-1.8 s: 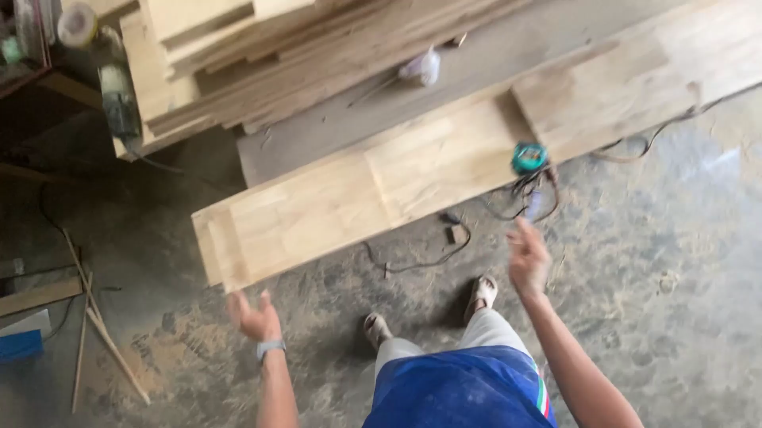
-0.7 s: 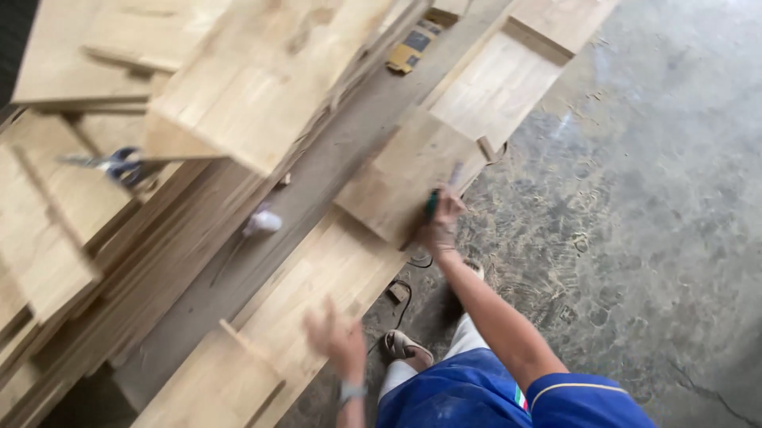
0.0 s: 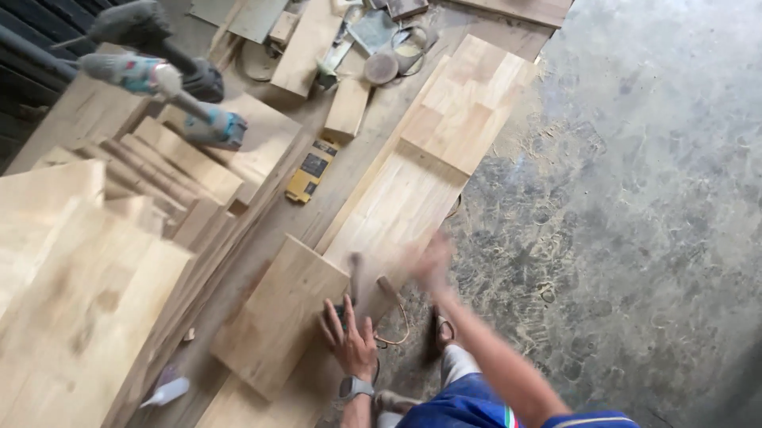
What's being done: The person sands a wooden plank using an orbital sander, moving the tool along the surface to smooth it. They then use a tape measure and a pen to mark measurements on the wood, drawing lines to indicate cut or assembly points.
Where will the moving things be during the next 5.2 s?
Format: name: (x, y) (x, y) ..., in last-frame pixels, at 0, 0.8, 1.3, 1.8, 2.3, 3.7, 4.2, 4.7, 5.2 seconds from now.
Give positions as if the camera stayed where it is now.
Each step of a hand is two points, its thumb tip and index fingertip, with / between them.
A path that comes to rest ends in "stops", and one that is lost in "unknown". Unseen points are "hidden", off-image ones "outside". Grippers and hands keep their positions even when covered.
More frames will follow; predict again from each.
teal tape measure: (341, 315) (340, 316) (323, 321) (306, 326) hidden hidden hidden hidden hidden
white and blue pen: (363, 246) (469, 114) (356, 219) hidden hidden hidden hidden hidden hidden
short wooden panel: (282, 315) (277, 330) (318, 286) (341, 211) (341, 211) hidden hidden hidden hidden
short wooden panel: (467, 105) (441, 86) (414, 121) hidden hidden hidden hidden hidden hidden
left hand: (368, 318)/(345, 297) (356, 312)/(348, 297) (337, 307)/(313, 298) outside outside outside outside outside outside
right hand: (416, 239)/(416, 234) (419, 151)/(460, 118) (376, 251)/(362, 233) (339, 311)/(335, 291) outside outside outside outside outside

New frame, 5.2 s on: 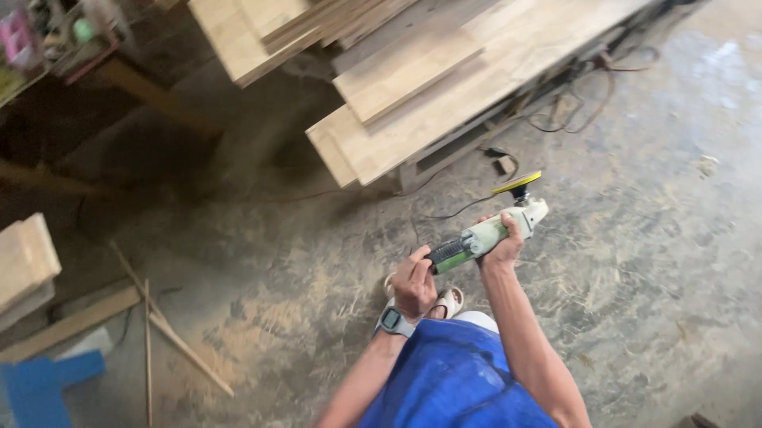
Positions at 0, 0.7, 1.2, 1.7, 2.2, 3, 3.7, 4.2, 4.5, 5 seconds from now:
green and white corded sander with yellow disc: (491, 232) (415, 188) (393, 177) (384, 175) (384, 172) (457, 136) (545, 77) (546, 76) (576, 56) (540, 77)
left hand: (430, 262)/(433, 265) (366, 291)/(368, 291) (338, 366)/(339, 369) (350, 338)/(356, 339) (349, 348)/(351, 353) (332, 303)/(332, 303) (373, 159)/(337, 158) stops
right hand: (502, 215)/(496, 216) (410, 200)/(423, 168) (405, 188)/(406, 160) (400, 188)/(399, 162) (397, 188)/(400, 161) (463, 154)/(473, 120) (537, 102)/(552, 69) (541, 101)/(552, 65) (572, 81)/(582, 49) (536, 104)/(537, 70)

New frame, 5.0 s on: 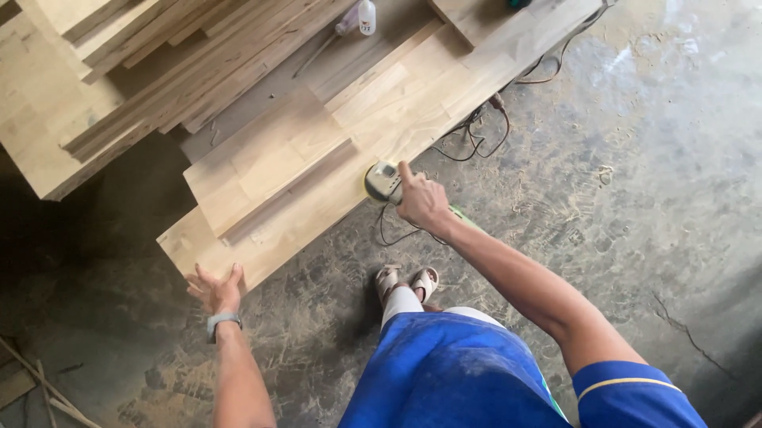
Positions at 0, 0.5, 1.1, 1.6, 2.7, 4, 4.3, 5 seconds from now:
green and white corded sander with yellow disc: (399, 191) (484, 120) (568, 65) (548, 71) (610, 18) outside outside outside
small wood strip: hidden outside outside outside outside (507, 39) stops
left hand: (238, 263)/(195, 264) (238, 262)/(195, 263) (246, 251)/(206, 259) (279, 214)/(250, 226) (343, 209)/(330, 213) (499, 57)/(505, 67) stops
right hand: (406, 205)/(403, 167) (484, 136)/(493, 98) (563, 76)/(578, 40) (551, 87)/(559, 51) (610, 32)/outside (663, 2)/outside outside outside

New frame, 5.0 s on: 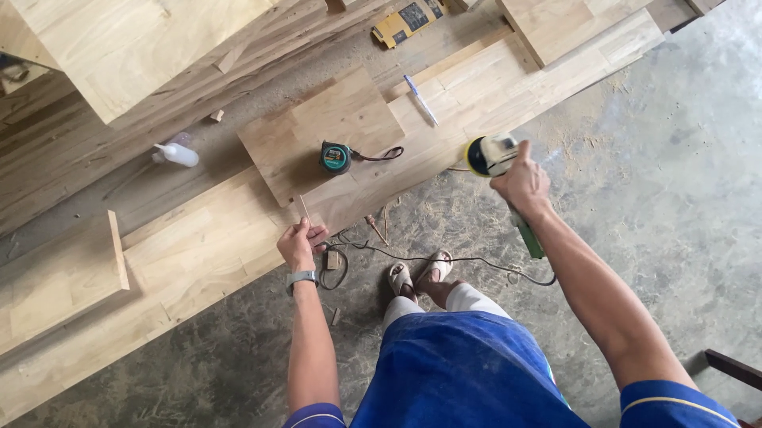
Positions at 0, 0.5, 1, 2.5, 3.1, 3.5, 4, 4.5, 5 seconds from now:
green and white corded sander with yellow disc: (505, 174) (474, 171) (572, 127) (672, 77) (653, 83) (702, 61) (600, 106) (574, 116) (707, 57)
small wood strip: (304, 208) (305, 208) (320, 206) (438, 120) stops
left hand: (303, 218)/(307, 228) (303, 219)/(308, 228) (322, 219)/(333, 224) (424, 137)/(423, 146) stops
right hand: (495, 183)/(515, 150) (475, 192)/(483, 156) (567, 141)/(584, 111) (656, 85)/(692, 51) (647, 96)/(664, 67) (681, 69)/(724, 37) (604, 126)/(610, 89) (584, 132)/(578, 101) (688, 64)/(740, 26)

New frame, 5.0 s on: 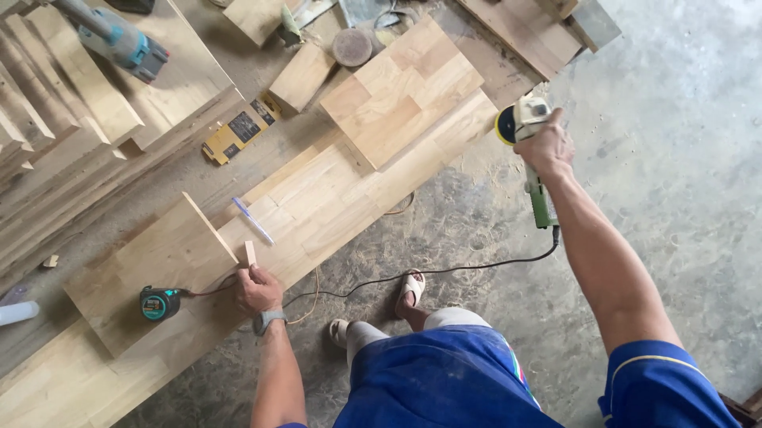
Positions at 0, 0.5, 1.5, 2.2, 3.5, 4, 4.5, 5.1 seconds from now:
green and white corded sander with yellow disc: (533, 143) (451, 192) (521, 149) (275, 340) outside outside outside outside
small wood strip: (250, 253) (250, 252) (281, 412) outside outside outside hidden hidden
left hand: (250, 264)/(253, 271) (251, 261)/(256, 272) (285, 420)/(301, 425) outside outside outside outside outside
right hand: (516, 151)/(558, 111) (449, 210)/(460, 174) (505, 157)/(526, 143) (266, 352)/(272, 316) outside outside outside outside

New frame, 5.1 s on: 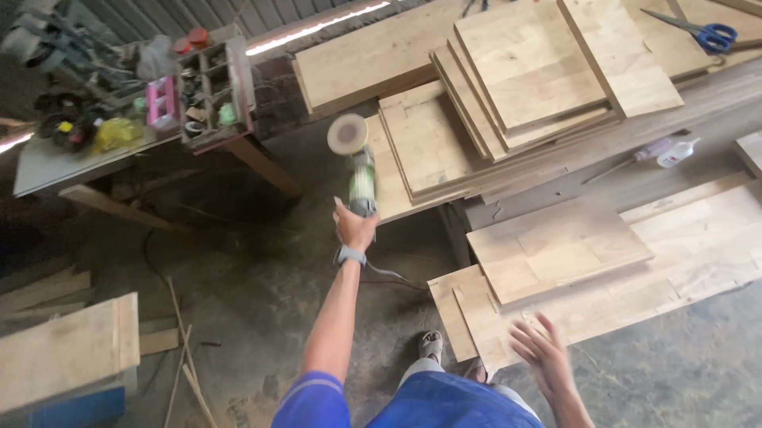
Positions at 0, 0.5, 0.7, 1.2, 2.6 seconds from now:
green and white corded sander with yellow disc: (360, 176) (370, 143) stops
left hand: (377, 215)/(334, 199) (390, 180)/(358, 176) (391, 178)/(359, 178) (394, 186)/(404, 184) (472, 262)/(465, 267)
right hand: (532, 335)/(536, 317) (561, 406)/(568, 408) (549, 402)/(561, 407) outside outside

